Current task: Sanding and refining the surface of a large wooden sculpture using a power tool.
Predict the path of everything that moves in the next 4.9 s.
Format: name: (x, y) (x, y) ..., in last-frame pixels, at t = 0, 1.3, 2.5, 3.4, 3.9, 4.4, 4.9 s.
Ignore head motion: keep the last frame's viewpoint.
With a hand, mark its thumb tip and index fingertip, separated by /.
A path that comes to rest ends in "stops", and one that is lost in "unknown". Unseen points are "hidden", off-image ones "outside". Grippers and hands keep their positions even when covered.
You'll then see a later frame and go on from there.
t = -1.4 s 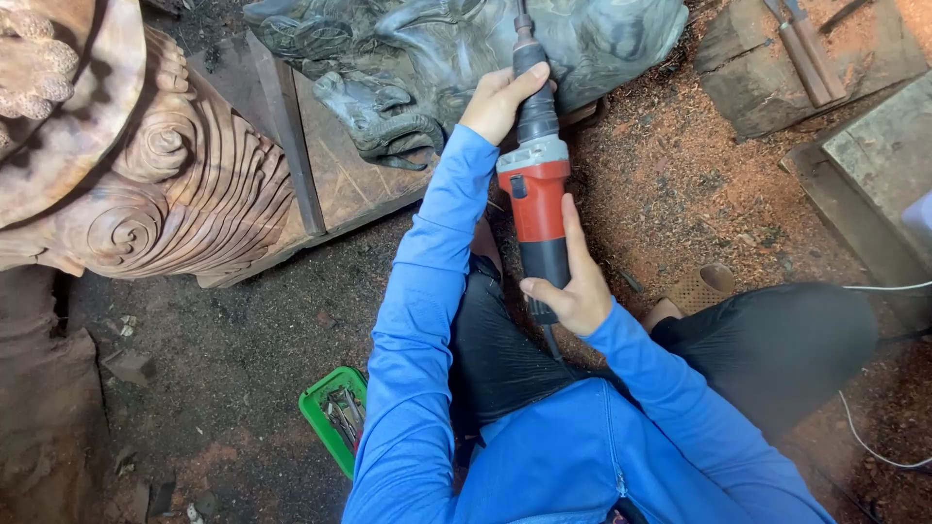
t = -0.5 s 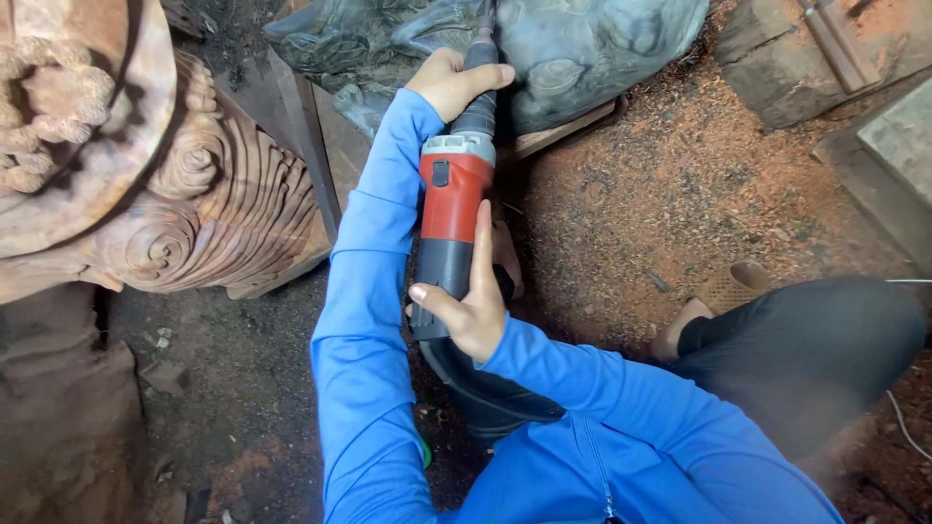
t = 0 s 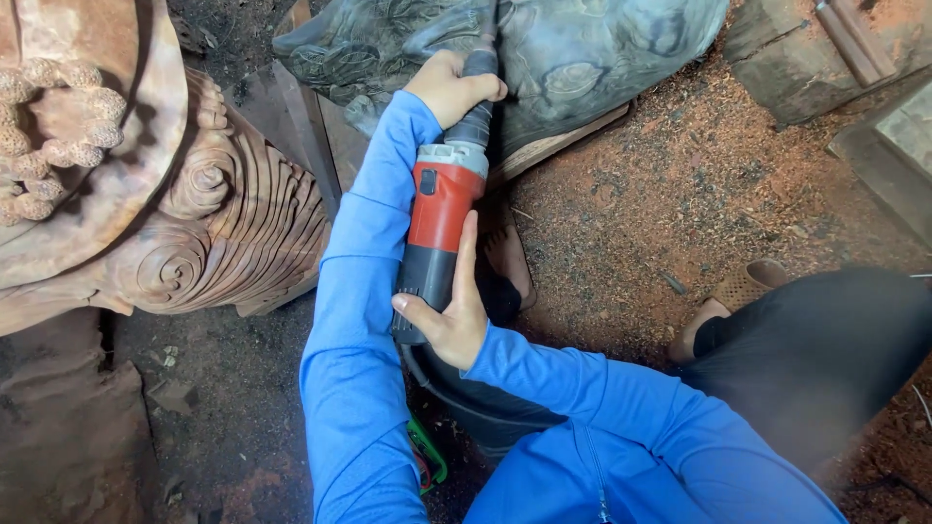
red and black die grinder with sanding disc: (451, 175) (480, 188) (479, 195) (569, 167) (620, 181) (690, 171) (690, 162)
left hand: (498, 90)/(490, 98) (479, 92)/(475, 106) (453, 108)/(467, 97) (580, 63)/(576, 78) (629, 76)/(619, 91) (691, 65)/(687, 78) (654, 67)/(655, 82)
right hand: (404, 301)/(476, 216) (494, 310)/(517, 209) (521, 315)/(514, 208) (575, 291)/(600, 187) (616, 307)/(657, 205) (713, 312)/(738, 196) (751, 296)/(745, 173)

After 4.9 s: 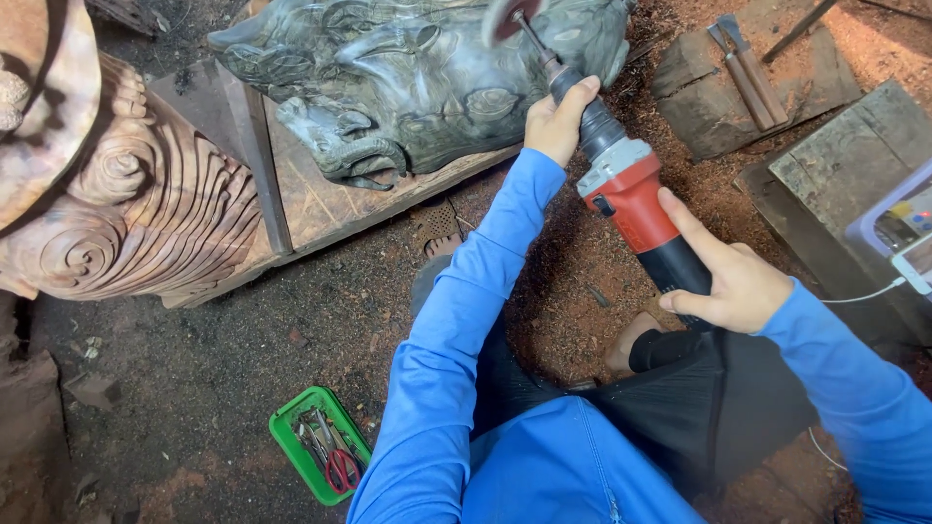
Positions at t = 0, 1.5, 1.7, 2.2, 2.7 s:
red and black die grinder with sanding disc: (622, 178) (602, 139) (586, 131) (547, 149) (538, 156)
left hand: (588, 85)/(592, 99) (629, 34)/(620, 50) (609, 28)/(607, 36) (549, 44)/(554, 51) (541, 55)/(547, 61)
right hand: (674, 305)/(669, 189) (591, 269)/(643, 171) (575, 265)/(625, 164) (557, 275)/(584, 174) (548, 279)/(575, 181)

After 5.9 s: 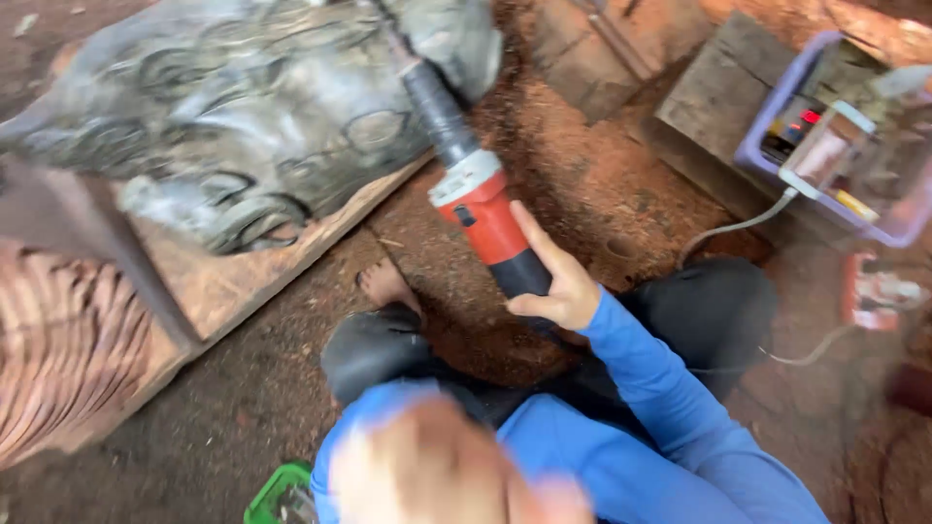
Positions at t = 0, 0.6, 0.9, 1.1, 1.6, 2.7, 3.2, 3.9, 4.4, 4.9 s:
red and black die grinder with sanding disc: (469, 188) (455, 212) (457, 208) (471, 217) (514, 237) (583, 139) (575, 135) (585, 132) (548, 148) (520, 185)
left hand: (533, 349)/(471, 397) (422, 126)/(425, 131) (426, 122)/(429, 123) (447, 123)/(444, 136) (490, 149)/(480, 154) (565, 44)/(540, 52) (554, 42)/(525, 44) (531, 51)/(515, 57) (487, 95)/(481, 98) (452, 137)/(438, 122)
right hand: (503, 312)/(512, 210) (505, 324)/(498, 227) (505, 321)/(500, 224) (496, 327)/(509, 232) (536, 352)/(549, 255) (624, 263)/(628, 154) (613, 249)/(619, 147) (622, 237)/(623, 145) (622, 233)/(591, 158) (608, 252)/(559, 189)

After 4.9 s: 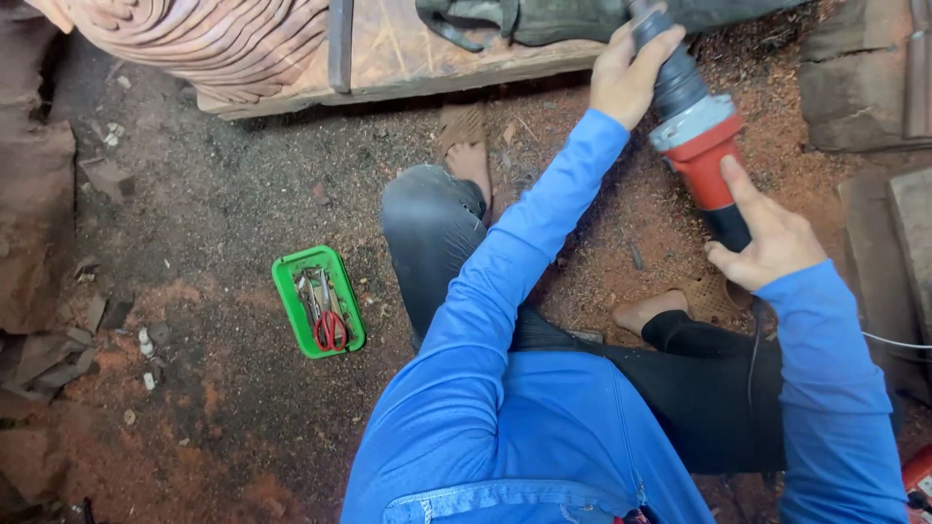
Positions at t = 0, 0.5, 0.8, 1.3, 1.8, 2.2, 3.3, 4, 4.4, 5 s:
red and black die grinder with sanding disc: (696, 134) (669, 144) (663, 114) (623, 139) (613, 151) (626, 151) (483, 165) (489, 165) (507, 167) (486, 157)
left hand: (673, 39)/(668, 19) (635, 67)/(638, 41) (636, 23)/outside (589, 52)/(617, 48) (573, 66)/(591, 82) (595, 69)/(622, 73) (466, 70)/(471, 81) (453, 96)/(467, 86) (469, 98)/(476, 77) (453, 73)/(458, 47)
right hand: (722, 255)/(732, 162) (711, 250)/(708, 167) (689, 231)/(701, 141) (665, 248)/(659, 173) (653, 256)/(641, 187) (652, 261)/(651, 189) (492, 268)/(512, 179) (524, 258)/(513, 180) (550, 255)/(531, 180) (519, 248)/(509, 172)

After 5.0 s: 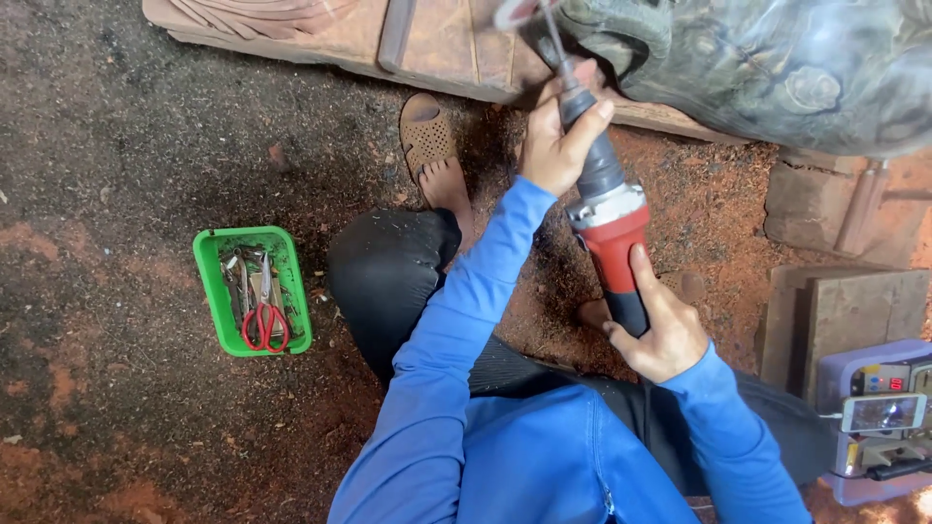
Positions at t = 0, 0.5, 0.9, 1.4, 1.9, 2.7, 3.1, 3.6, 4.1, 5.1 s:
red and black die grinder with sanding disc: (609, 217) (597, 176) (575, 148) (558, 190) (567, 195) (673, 214) (689, 215) (692, 214) (706, 213) (725, 217)
left hand: (606, 107)/(599, 71) (596, 61)/(606, 42) (588, 15)/(594, 13) (587, 83)/(576, 59) (594, 91)/(584, 83) (660, 132)/(648, 112) (672, 136)/(655, 117) (669, 137)/(659, 112) (676, 131)/(669, 110) (690, 136)/(685, 117)
right hand: (617, 325)/(642, 246) (603, 314)/(634, 210) (573, 291)/(614, 182) (544, 313)/(589, 218) (558, 319)/(595, 226) (703, 317)/(708, 236) (731, 320)/(725, 236) (735, 315)/(726, 232) (752, 327)/(745, 234) (784, 340)/(772, 240)

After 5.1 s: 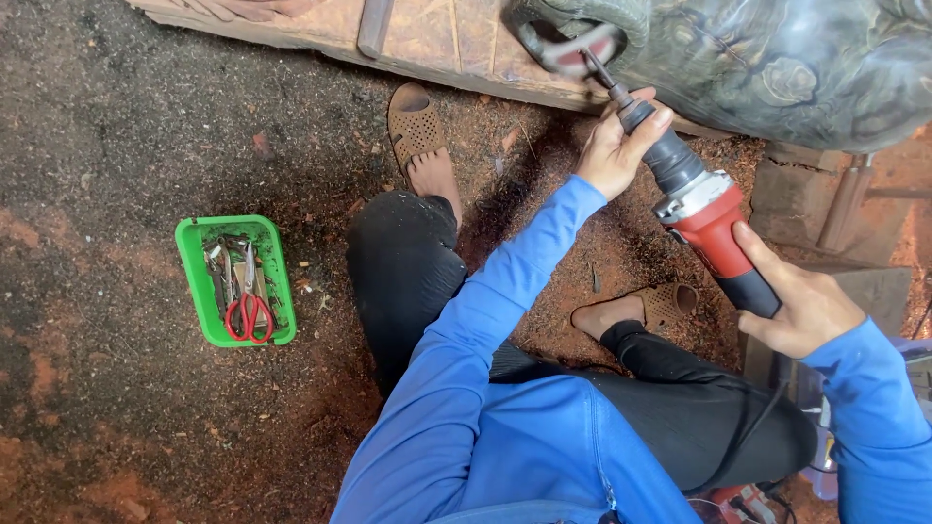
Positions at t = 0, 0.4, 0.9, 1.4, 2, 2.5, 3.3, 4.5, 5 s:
red and black die grinder with sanding disc: (699, 204) (692, 213) (677, 219) (686, 208) (672, 199) (668, 203) (619, 202) (606, 187) (618, 184)
left hand: (661, 122)/(659, 104) (663, 123)/(657, 100) (654, 128)/(649, 107) (660, 121)/(653, 105) (637, 118)/(623, 90) (635, 123)/(614, 92) (584, 120)/(563, 88) (561, 107)/(556, 73) (569, 106)/(568, 91)
right hand: (758, 326)/(745, 227) (738, 338)/(734, 236) (716, 342)/(718, 246) (729, 328)/(729, 231) (731, 315)/(716, 221) (720, 317)/(709, 223) (671, 312)/(658, 223) (670, 298)/(647, 207) (683, 302)/(656, 204)

